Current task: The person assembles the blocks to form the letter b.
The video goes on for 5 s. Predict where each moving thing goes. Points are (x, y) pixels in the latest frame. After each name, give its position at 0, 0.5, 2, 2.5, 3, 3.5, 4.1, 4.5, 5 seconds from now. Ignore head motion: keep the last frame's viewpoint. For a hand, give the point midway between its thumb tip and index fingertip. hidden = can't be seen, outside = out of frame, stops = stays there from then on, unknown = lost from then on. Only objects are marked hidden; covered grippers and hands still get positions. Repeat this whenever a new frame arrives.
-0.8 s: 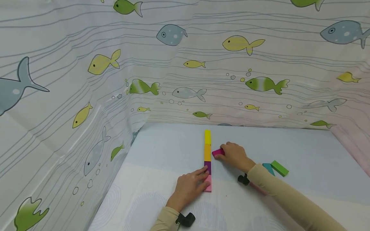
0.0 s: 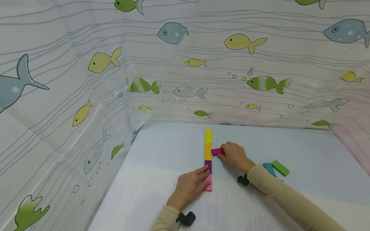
teal block: (269, 168) (269, 168) (269, 168) (269, 168) (269, 168) (269, 168) (271, 169) (266, 165) (262, 164)
right hand: (217, 154) (217, 155) (249, 163) (254, 168) (258, 170) (263, 168) (265, 170) (262, 166) (258, 166)

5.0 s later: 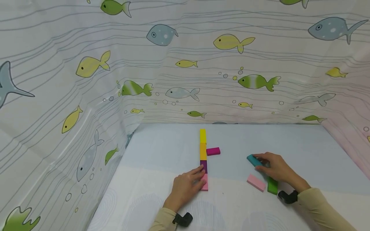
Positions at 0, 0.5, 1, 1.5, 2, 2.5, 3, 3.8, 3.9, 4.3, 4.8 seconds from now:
teal block: (254, 161) (251, 160) (246, 160) (242, 158) (240, 158) (238, 158) (234, 155) (228, 153) stops
right hand: (252, 163) (249, 162) (244, 161) (240, 160) (238, 160) (236, 159) (231, 157) (226, 155) stops

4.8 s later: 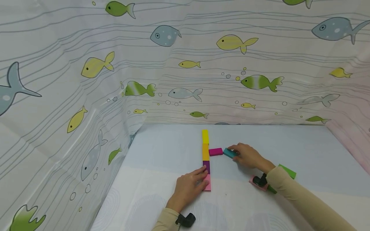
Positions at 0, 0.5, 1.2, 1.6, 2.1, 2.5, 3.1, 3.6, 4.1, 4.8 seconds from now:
green block: (272, 189) (272, 189) (272, 189) (272, 189) (272, 189) (272, 189) (272, 189) (277, 184) (280, 181) (283, 176)
right hand: (228, 155) (228, 155) (227, 156) (227, 154) (244, 160) (252, 166) (263, 175) (265, 179) (267, 178) (272, 175)

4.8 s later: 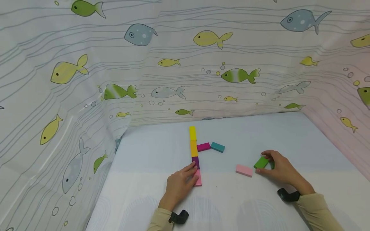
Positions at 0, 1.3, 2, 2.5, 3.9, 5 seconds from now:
green block: (262, 163) (245, 155) (235, 157) (230, 158) (226, 157) (227, 157)
right hand: (257, 164) (240, 158) (231, 159) (227, 161) (223, 159) (228, 155)

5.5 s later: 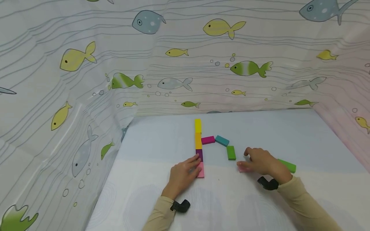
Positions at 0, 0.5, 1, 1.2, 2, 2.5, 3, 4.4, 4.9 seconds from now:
light pink block: (244, 169) (244, 169) (244, 169) (244, 169) (244, 169) (244, 169) (247, 169) (237, 174) (228, 175)
right hand: (238, 162) (232, 157) (232, 158) (232, 157) (245, 161) (250, 172) (247, 173) (233, 180) (225, 182)

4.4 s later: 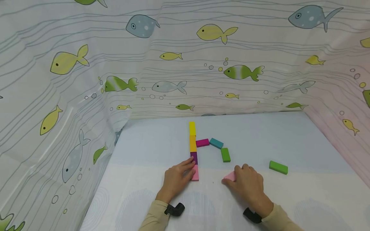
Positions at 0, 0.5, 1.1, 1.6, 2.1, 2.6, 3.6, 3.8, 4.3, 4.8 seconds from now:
light pink block: (231, 176) (222, 177) (213, 172) (208, 171) stops
right hand: (227, 182) (219, 184) (209, 180) (205, 178) (204, 179) (202, 179) (250, 143) (262, 142) (290, 159) (278, 161)

